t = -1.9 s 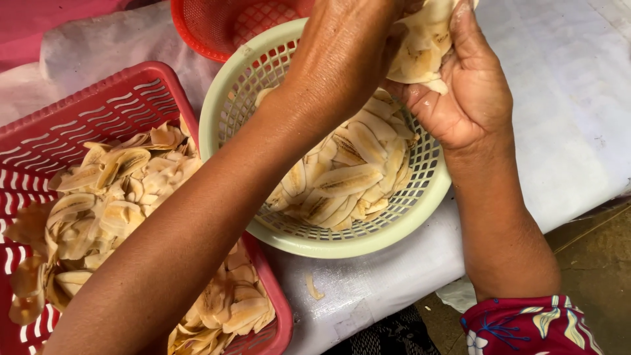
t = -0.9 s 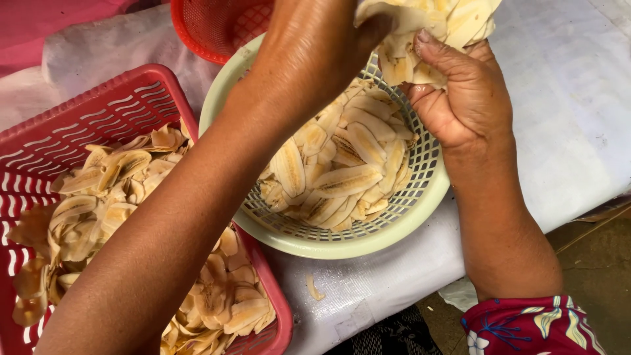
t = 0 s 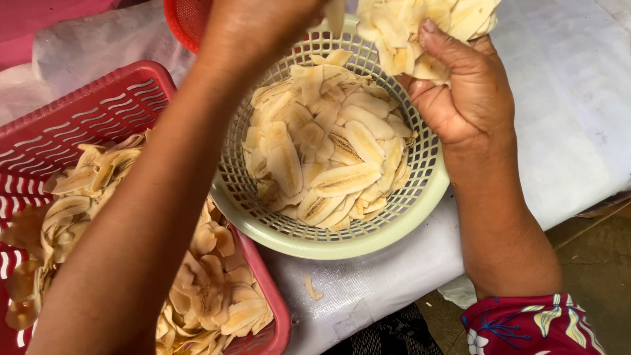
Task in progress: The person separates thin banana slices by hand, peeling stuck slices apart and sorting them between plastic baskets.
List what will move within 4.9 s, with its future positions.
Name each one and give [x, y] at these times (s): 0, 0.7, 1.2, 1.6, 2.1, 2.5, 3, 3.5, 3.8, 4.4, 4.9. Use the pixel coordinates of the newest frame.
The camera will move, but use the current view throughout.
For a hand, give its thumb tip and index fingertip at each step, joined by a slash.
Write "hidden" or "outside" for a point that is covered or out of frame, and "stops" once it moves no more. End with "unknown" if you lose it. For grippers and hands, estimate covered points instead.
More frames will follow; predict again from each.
bunch of thin banana slices: [422, 32] [421, 33] [419, 35] [416, 34] [432, 36] [432, 38] [414, 37] [409, 39] [417, 38] [414, 38] [409, 40]
left hand: outside/[326, 11] [311, 63]/[313, 45] [281, 90]/[286, 89] [249, 98]/[262, 81] [388, 50]/[397, 17] [368, 14]/[373, 8] [285, 80]/[314, 66] [276, 54]/[303, 33] [366, 67]/[386, 44] [319, 23]/[319, 30] [264, 133]/[264, 139]
right hand: [429, 30]/outside [430, 33]/outside [427, 30]/outside [427, 34]/outside [445, 19]/outside [436, 28]/outside [437, 22]/outside [434, 23]/outside [434, 23]/outside [435, 25]/outside [429, 29]/outside

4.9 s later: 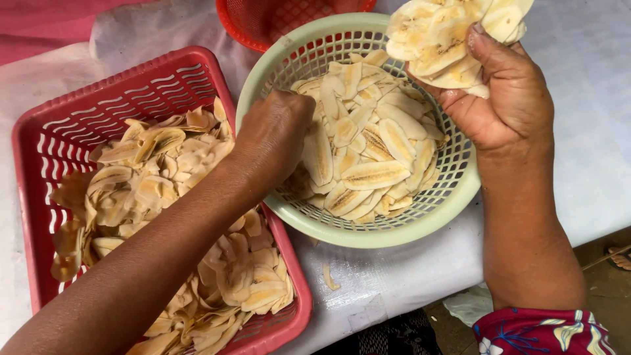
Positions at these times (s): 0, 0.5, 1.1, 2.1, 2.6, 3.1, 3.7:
bunch of thin banana slices: [452, 39] [483, 33] [468, 54] [469, 40] [460, 36] [478, 41] [472, 44]
oval banana slice: hidden hidden hidden [427, 53] [360, 86] hidden hidden
left hand: [299, 120]/[298, 126] [437, 40]/[449, 26] [440, 32]/outside [423, 51]/[425, 35] [366, 54]/[367, 51] [431, 37]/[455, 10] [443, 27]/[452, 18]
right hand: [474, 28]/outside [507, 16]/[461, 8] [506, 14]/[457, 9] [522, 1]/[468, 3] [529, 4]/outside [520, 8]/outside [518, 10]/outside

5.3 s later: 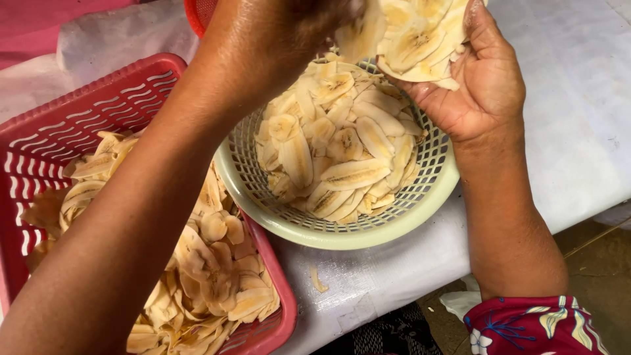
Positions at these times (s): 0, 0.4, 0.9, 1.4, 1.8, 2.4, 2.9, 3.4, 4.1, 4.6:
bunch of thin banana slices: [422, 37] [414, 38] [409, 42] [410, 42] [417, 39] [406, 30] [416, 38] [428, 24] stops
wide oval banana slice: [359, 34] [297, 160] [291, 160] stops
thin yellow banana slice: hidden hidden hidden hidden hidden hidden [356, 34] [336, 9] [282, 90] [284, 93]
left hand: [343, 19]/[346, 18] [295, 118]/[308, 121] [368, 31]/[370, 17] [368, 42]/[361, 1] [380, 49]/[377, 32] [395, 66]/[404, 61] [365, 19]/[353, 27] [310, 5]/outside [260, 57]/[281, 43] [286, 34]/[307, 23]
right hand: [479, 1]/outside outside outside outside [452, 4]/outside [446, 9]/[401, 4] [431, 27]/[409, 4] [417, 51]/outside [425, 51]/outside [425, 49]/outside

